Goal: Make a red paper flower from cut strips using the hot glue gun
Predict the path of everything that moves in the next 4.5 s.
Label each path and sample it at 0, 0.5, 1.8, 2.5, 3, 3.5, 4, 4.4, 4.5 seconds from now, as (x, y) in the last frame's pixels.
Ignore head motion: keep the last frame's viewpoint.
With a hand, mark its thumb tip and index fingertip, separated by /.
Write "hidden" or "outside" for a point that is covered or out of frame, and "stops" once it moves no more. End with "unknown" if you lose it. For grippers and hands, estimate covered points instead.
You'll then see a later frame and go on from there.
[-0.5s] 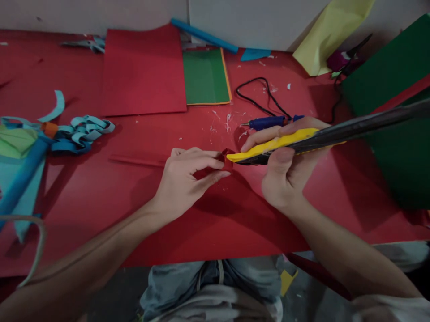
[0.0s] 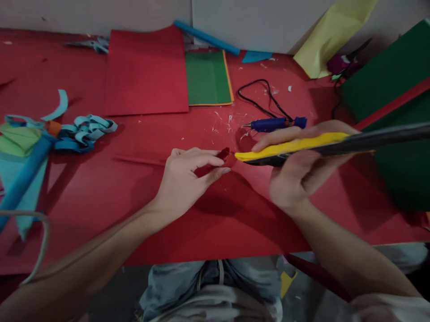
yellow and black utility knife: (319, 144) hidden (321, 144) (319, 143) (313, 141) (329, 104) (273, 168) (287, 174) (287, 174)
red paper flower with stem: (225, 159) (227, 160) (223, 159) (223, 158) (222, 158) (213, 147) (218, 144) (220, 147) (228, 143)
left hand: (231, 166)/(225, 166) (230, 168)/(225, 169) (226, 167)/(224, 167) (226, 166)/(224, 167) (225, 165)/(223, 165) (217, 152)/(211, 154) (221, 151)/(213, 155) (226, 158)/(215, 159) (226, 159)/(216, 143)

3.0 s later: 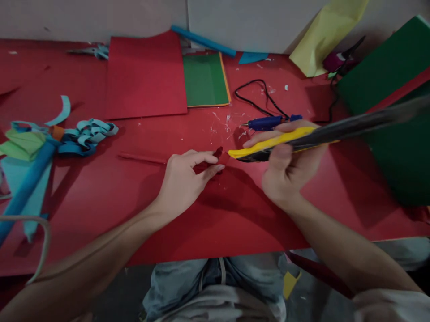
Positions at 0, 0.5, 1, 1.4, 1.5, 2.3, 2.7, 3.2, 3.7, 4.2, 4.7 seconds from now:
yellow and black utility knife: (306, 138) (321, 101) (270, 166) (286, 176) stops
red paper flower with stem: (220, 157) (212, 147) (216, 143) (217, 146) (225, 142) (224, 149) (223, 156) (221, 155) (223, 157) (219, 156) (228, 159)
left hand: (223, 165)/(221, 164) (215, 152)/(210, 154) (219, 150)/(212, 155) (223, 157)/(213, 158) (223, 157)/(213, 142) (217, 160)/(211, 148) (221, 162)/(207, 148) (198, 136)/(186, 123) (224, 168)/(218, 136) (236, 174)/(218, 144) (227, 162)/(213, 143)
right hand: (275, 146)/(259, 128) (303, 113)/(305, 110) (268, 161)/(273, 162) (219, 150)/(225, 152) (231, 146)/(235, 150) (226, 154)/(231, 159) (225, 158)/(229, 163) (226, 155)/(230, 163) (230, 163)/(230, 162) (228, 160)/(233, 152) (236, 160)/(236, 154)

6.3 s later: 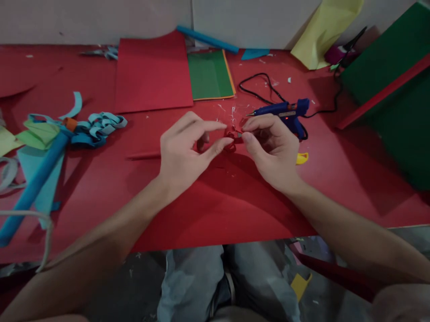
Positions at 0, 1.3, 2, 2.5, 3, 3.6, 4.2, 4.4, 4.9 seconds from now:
red paper flower with stem: (231, 138) (226, 139) (224, 140) (224, 143) (225, 143) (232, 140) (224, 155) (225, 155) (229, 151)
left hand: (232, 134)/(224, 132) (223, 132)/(220, 135) (217, 123)/(211, 130) (220, 133)/(220, 140) (178, 99)/(181, 116) (219, 134)/(218, 132) (205, 158)/(217, 161) (206, 141)/(207, 147) (133, 44)/(135, 65)
right hand: (244, 134)/(244, 134) (236, 141)/(235, 143) (235, 143)/(233, 145) (233, 145)/(232, 147) (233, 146)/(233, 148) (250, 134)/(245, 132) (241, 147)/(235, 146) (240, 148)/(233, 148) (241, 142)/(238, 135)

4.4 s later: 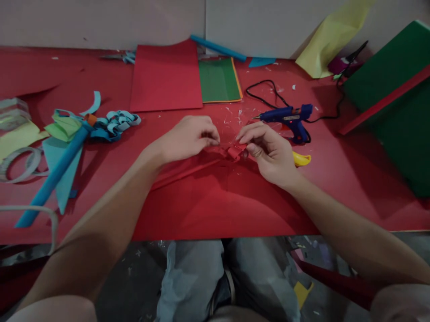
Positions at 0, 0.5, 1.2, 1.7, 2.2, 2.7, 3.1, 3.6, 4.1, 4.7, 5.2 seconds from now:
red paper flower with stem: (232, 153) (236, 149) (230, 143) (229, 144) (230, 145) (228, 146) stops
left hand: (214, 140)/(214, 145) (160, 52)/(157, 69) (226, 110)/(209, 126) (218, 119)/(214, 115) (219, 121)/(216, 121) (216, 118)/(213, 124) (216, 129)/(215, 114) (213, 111)/(206, 117) (209, 119)/(210, 117) (211, 109)/(205, 121) (211, 117)/(210, 112)
right hand: (247, 145)/(240, 146) (248, 140)/(245, 135) (238, 146)/(240, 139) (239, 147)/(240, 141) (239, 147)/(239, 140) (237, 146)/(237, 142) (237, 147)/(237, 145) (237, 148)/(237, 145) stops

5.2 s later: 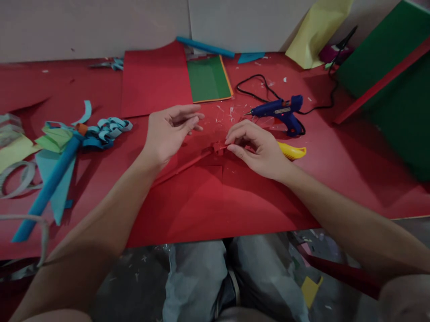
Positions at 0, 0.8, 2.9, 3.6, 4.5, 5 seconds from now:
red paper flower with stem: (218, 148) (218, 149) (204, 176) (203, 174) hidden hidden
left hand: (201, 118)/(200, 112) (200, 115)/(194, 109) (245, 165)/(264, 120) (241, 162)/(280, 106) (254, 160)/(254, 116) (258, 154)/(250, 132)

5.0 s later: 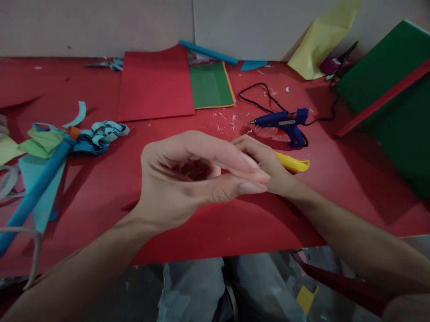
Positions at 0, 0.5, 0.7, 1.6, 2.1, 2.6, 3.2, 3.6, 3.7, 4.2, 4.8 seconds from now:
red paper flower with stem: hidden hidden hidden (218, 161) (231, 153) (236, 149) (231, 149) (231, 142) (231, 143) (233, 144) (232, 150)
right hand: (230, 166)/(230, 163) (228, 164)/(227, 161) (229, 165)/(229, 162) (229, 162)/(228, 161) (237, 152)/(236, 149) (246, 148)/(241, 153) (253, 143)/(244, 143) (235, 150)/(236, 151) (233, 152)/(235, 155) (239, 145)/(241, 153) (239, 153)/(243, 159)

